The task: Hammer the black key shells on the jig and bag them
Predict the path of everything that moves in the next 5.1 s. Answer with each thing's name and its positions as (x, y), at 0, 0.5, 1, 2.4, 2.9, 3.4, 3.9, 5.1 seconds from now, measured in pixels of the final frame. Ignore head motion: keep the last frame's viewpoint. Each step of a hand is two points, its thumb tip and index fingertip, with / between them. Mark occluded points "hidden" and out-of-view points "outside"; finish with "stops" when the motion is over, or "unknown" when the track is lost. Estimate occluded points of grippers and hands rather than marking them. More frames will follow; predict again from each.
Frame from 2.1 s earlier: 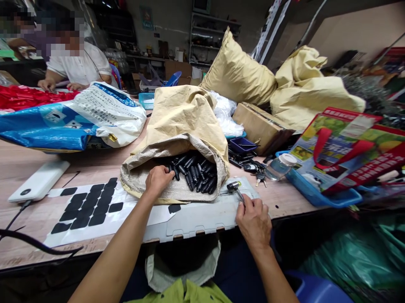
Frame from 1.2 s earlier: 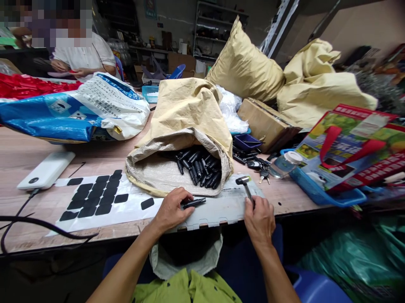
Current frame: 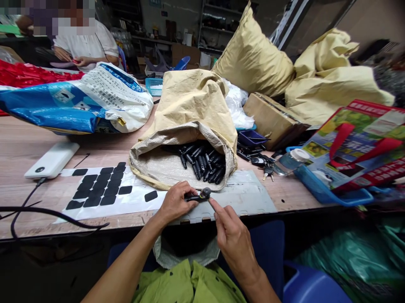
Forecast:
small mallet with black handle: (225, 221) (267, 208) (266, 211) stops
black key shell: (196, 198) (198, 193) (198, 194) (201, 200) (200, 201) (201, 203) (201, 202) (200, 216)
left hand: (195, 201)/(198, 196) (197, 194)/(198, 195) (195, 191)/(191, 201) (200, 196)/(192, 204) (198, 195)/(191, 206) (192, 188)/(189, 203) (198, 194)/(193, 203) (198, 215)/(195, 205)
right hand: (220, 215)/(212, 197) (263, 202)/(259, 187) (214, 197)/(217, 177) (197, 203)/(198, 205) (197, 203)/(198, 206) (197, 205)/(198, 204) (198, 204)/(197, 206) (203, 218)/(200, 235)

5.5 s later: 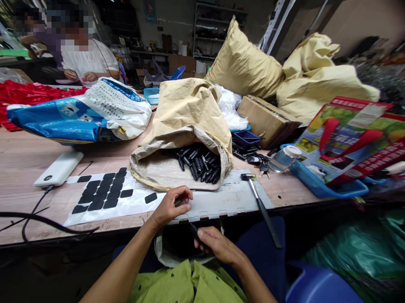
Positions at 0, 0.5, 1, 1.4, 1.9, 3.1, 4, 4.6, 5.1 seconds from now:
small mallet with black handle: (262, 209) (262, 209) (262, 209) (262, 209) (262, 209) (261, 208) (234, 215) (213, 220) (235, 212)
black key shell: (196, 233) (198, 232) (198, 227) (199, 224) (198, 216) hidden hidden hidden hidden
black key shell: hidden hidden hidden hidden hidden (190, 168) (192, 199) stops
left hand: (192, 206)/(191, 200) (192, 204)/(191, 200) (191, 207)/(192, 205) (198, 221)/(198, 209) (202, 217)/(197, 214) (193, 174)/(188, 174) (194, 204)/(191, 198) stops
right hand: (198, 229)/(196, 249) (202, 229)/(198, 248) (201, 226)/(199, 242) (202, 223)/(199, 241) (199, 214)/(199, 233) (241, 204)/(242, 205) (220, 212)/(220, 196) (210, 216)/(201, 198) (231, 208)/(227, 191)

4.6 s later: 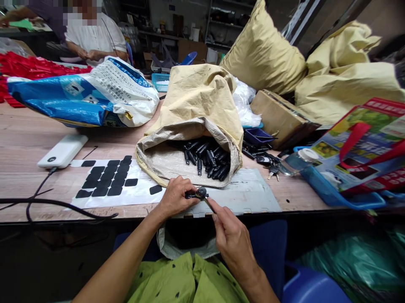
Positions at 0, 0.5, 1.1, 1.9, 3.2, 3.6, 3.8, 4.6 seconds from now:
small mallet with black handle: (221, 220) (245, 213) (269, 214) stops
black key shell: (195, 194) (197, 195) (198, 195) (200, 194) (201, 197) (201, 198) (202, 198) (200, 210)
left hand: (198, 199)/(196, 195) (200, 198)/(197, 194) (200, 195)/(198, 196) (197, 194)/(198, 195) (198, 193)/(194, 201) (196, 190)/(188, 202) (197, 192)/(187, 203) (198, 196)/(193, 202)
right hand: (218, 215)/(210, 196) (240, 209)/(237, 191) (240, 197)/(235, 187) (202, 195)/(202, 201) (201, 197)/(200, 202) (197, 202)/(199, 197) (197, 203)/(199, 198) (207, 209)/(207, 212)

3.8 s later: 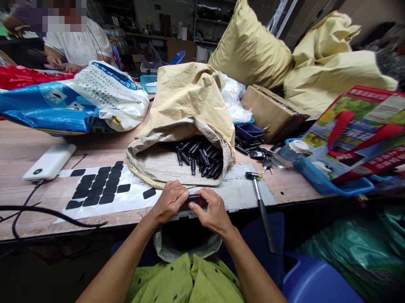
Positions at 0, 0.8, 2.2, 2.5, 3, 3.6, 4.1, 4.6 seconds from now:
small mallet with black handle: (263, 210) (263, 210) hidden (231, 217) (221, 218) (221, 216) (239, 210) (246, 195)
black key shell: (196, 199) (194, 211) hidden hidden hidden hidden hidden hidden
left hand: (190, 192)/(182, 204) (191, 196)/(187, 203) (196, 197)/(193, 191) (195, 198)/(193, 192) (193, 198)/(194, 192) (193, 197)/(193, 192) stops
right hand: (191, 203)/(193, 199) (200, 209)/(201, 212) unknown

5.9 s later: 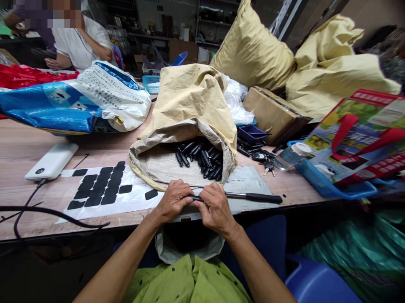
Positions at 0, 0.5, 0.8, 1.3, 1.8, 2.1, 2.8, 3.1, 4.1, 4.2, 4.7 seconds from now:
small mallet with black handle: (247, 197) (247, 197) (247, 197) (247, 197) (247, 197) (247, 197) (247, 197) (247, 197) (250, 198) (255, 202) (239, 212)
black key shell: (197, 198) (196, 197) (196, 198) (196, 198) (196, 198) (197, 198) (198, 211) (199, 242) hidden hidden hidden
black key shell: hidden hidden hidden hidden hidden (180, 159) (180, 159) (180, 159) (197, 192) stops
left hand: (194, 196)/(192, 202) (196, 198)/(195, 199) (198, 200)/(195, 199) (199, 202)/(197, 197) (198, 202)/(196, 197) (198, 201)/(198, 197) (189, 211)/(199, 191) (180, 165)/(180, 165) (196, 195)/(196, 192) (197, 195)/(196, 192) (197, 196)/(199, 191)
right hand: (196, 200)/(202, 206) (198, 204)/(202, 201) (197, 204)/(202, 202) (199, 202)/(202, 201) (199, 200)/(202, 201) (200, 199)/(202, 202) (205, 214)/(206, 216) (205, 247)/(204, 242) (238, 197)/(236, 194) (239, 196)/(237, 194) (224, 201)/(215, 188)

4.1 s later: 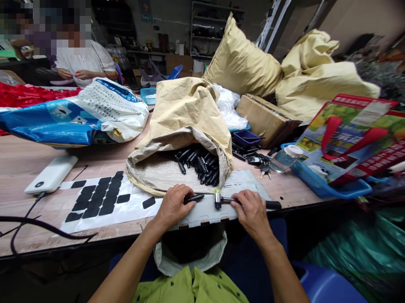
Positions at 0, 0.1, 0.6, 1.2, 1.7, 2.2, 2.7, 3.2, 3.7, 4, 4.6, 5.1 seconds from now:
small mallet with black handle: (247, 202) (251, 206) (234, 216) (231, 217) (248, 207) (244, 198) stops
right hand: (235, 201)/(233, 198) (236, 201)/(233, 199) (220, 206)/(211, 193) (220, 206)/(211, 194) (233, 203)/(227, 198) (211, 201)/(205, 191) (197, 201)/(200, 201) (194, 203)/(198, 204) (193, 206)/(197, 201) (193, 205)/(198, 202) (196, 201)/(202, 207) (194, 204)/(198, 200)

